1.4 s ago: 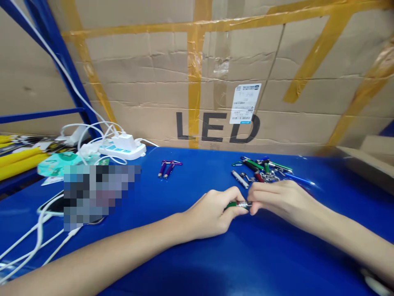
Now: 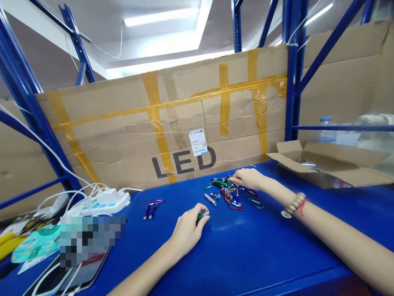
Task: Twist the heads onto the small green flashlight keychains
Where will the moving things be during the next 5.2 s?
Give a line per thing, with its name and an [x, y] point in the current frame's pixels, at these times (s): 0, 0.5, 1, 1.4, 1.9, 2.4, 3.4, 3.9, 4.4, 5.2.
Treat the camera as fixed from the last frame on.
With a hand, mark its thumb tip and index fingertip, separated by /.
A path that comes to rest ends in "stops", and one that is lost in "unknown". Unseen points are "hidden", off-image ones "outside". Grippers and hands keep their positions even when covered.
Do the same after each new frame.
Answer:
small green flashlight body: [201, 215] [203, 218] [201, 216] [196, 215] [198, 217] [200, 219] [196, 212] [194, 208] [191, 207] [186, 206]
small silver flashlight head: hidden hidden hidden hidden [233, 179] [230, 184] [211, 196] [195, 205] [195, 203] [198, 195]
left hand: [207, 215]/[208, 215] [208, 218]/[210, 218] [206, 214]/[209, 215] [203, 210]/[206, 213] [205, 212]/[207, 215] [206, 216]/[209, 215] [206, 214]/[207, 222] [197, 208]/[201, 209] [193, 203]/[198, 206] [194, 200]/[195, 202]
right hand: [230, 179]/[239, 188] [236, 178]/[238, 178] [234, 179]/[236, 179] [227, 173]/[229, 178] [234, 178]/[235, 181] [230, 186]/[229, 185] [203, 214]/[195, 215] [198, 206]/[197, 207] [196, 204]/[200, 202] [197, 196]/[200, 196]

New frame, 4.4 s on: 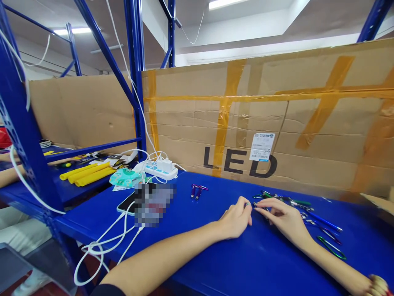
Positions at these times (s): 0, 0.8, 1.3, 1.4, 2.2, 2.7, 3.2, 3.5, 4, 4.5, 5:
small green flashlight body: [247, 209] [241, 204] [249, 211] [251, 215] [255, 223] [258, 219] [252, 213] [255, 221] [254, 222] [253, 216] [251, 210]
small silver flashlight head: [254, 206] [259, 200] [266, 203] [266, 204] [268, 223] [266, 221] [267, 215] [270, 224] [267, 224] [263, 216] [259, 210]
left hand: [249, 206]/[253, 210] [252, 203]/[251, 205] [258, 212]/[259, 218] [261, 216]/[262, 220] [263, 225]/[266, 229] [263, 223]/[271, 221] [257, 215]/[263, 215] [261, 225]/[263, 228] [260, 224]/[260, 228] [257, 219]/[263, 217] [253, 211]/[260, 211]
right hand: [258, 209]/[257, 208] [262, 202]/[259, 203] [270, 206]/[265, 208] [273, 206]/[266, 207] [268, 224]/[268, 224] [263, 223]/[265, 229] [273, 219]/[268, 215] [271, 226]/[270, 227] [264, 222]/[268, 232] [264, 216]/[265, 224] [267, 215]/[261, 210]

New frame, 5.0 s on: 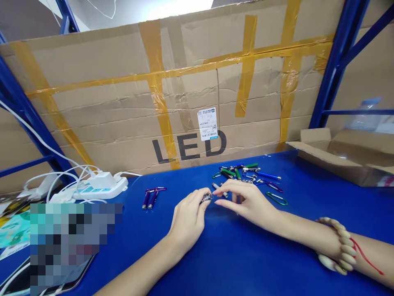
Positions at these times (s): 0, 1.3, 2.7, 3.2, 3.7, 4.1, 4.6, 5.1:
small green flashlight body: [204, 199] [210, 205] [211, 210] [211, 209] [210, 213] [211, 216] [211, 210] [211, 207]
small silver flashlight head: [211, 196] [217, 205] [218, 209] [219, 208] [219, 211] [219, 213] [218, 209] [218, 205]
left hand: [206, 199]/[213, 196] [211, 205]/[217, 207] [214, 212]/[218, 212] [212, 209]/[218, 211] [213, 213]/[214, 217] [216, 216]/[216, 220] [215, 209]/[216, 212] [213, 208]/[218, 207]
right hand: [217, 200]/[213, 195] [216, 207]/[218, 204] [217, 210]/[221, 211] [217, 212]/[221, 209] [217, 213]/[222, 212] [217, 209]/[221, 213] [214, 207]/[221, 211] [215, 204]/[221, 206]

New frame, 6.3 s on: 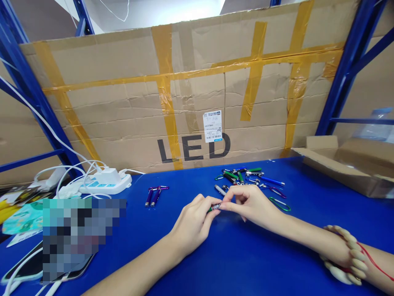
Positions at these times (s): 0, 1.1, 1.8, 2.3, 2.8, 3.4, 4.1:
small green flashlight body: [214, 208] [213, 209] [213, 208] [213, 204] [213, 205] [203, 200] [202, 206]
left hand: [216, 209]/[222, 206] [217, 210]/[222, 207] [216, 209]/[222, 206] [213, 205]/[219, 203] [214, 206]/[222, 209] [212, 200]/[215, 200] unknown
right hand: [217, 205]/[224, 210] [217, 206]/[225, 210] [217, 207]/[225, 210] [221, 206]/[223, 203] [223, 205]/[222, 205] [226, 206]/[229, 203] [247, 181]/[246, 179]

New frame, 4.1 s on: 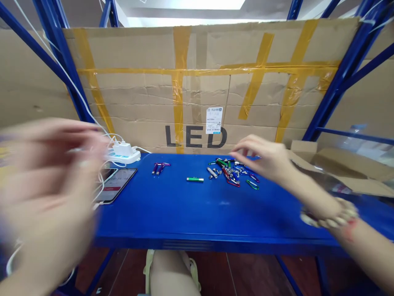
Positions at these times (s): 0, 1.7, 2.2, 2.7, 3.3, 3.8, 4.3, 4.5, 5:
small green flashlight body: [195, 179] [195, 179] [195, 178] [197, 179] [193, 169] [199, 176] [205, 182] stops

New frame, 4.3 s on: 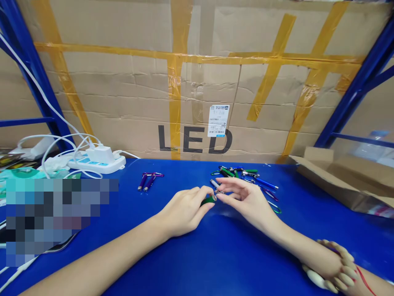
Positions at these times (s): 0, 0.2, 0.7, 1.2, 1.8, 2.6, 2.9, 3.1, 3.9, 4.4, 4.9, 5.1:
small green flashlight body: [209, 200] [211, 204] [210, 200] [213, 211] [210, 207] [214, 215] [215, 218] [214, 217] [209, 204] [212, 215] [215, 217] [211, 212]
small silver flashlight head: [217, 192] [220, 194] [219, 199] [219, 209] [219, 207] [224, 209] [223, 211] [223, 211] [221, 202] [222, 213] [220, 213] [220, 210]
left hand: [211, 203]/[213, 199] [215, 207]/[214, 204] [212, 202]/[215, 201] [212, 211]/[209, 219] [211, 206]/[222, 205] [216, 211]/[214, 217] [215, 214]/[213, 220] [214, 213]/[213, 220] [214, 206]/[223, 200] [214, 213]/[214, 219] [216, 216]/[217, 221] [215, 212]/[220, 213]
right hand: [218, 195]/[215, 182] [218, 195]/[216, 187] [219, 202]/[217, 196] [216, 217]/[221, 216] [214, 208]/[220, 218] [223, 209]/[226, 211] [221, 212]/[224, 215] [219, 211]/[223, 214] [218, 202]/[221, 206] [222, 212]/[221, 219] [218, 214]/[224, 230] [216, 210]/[223, 229]

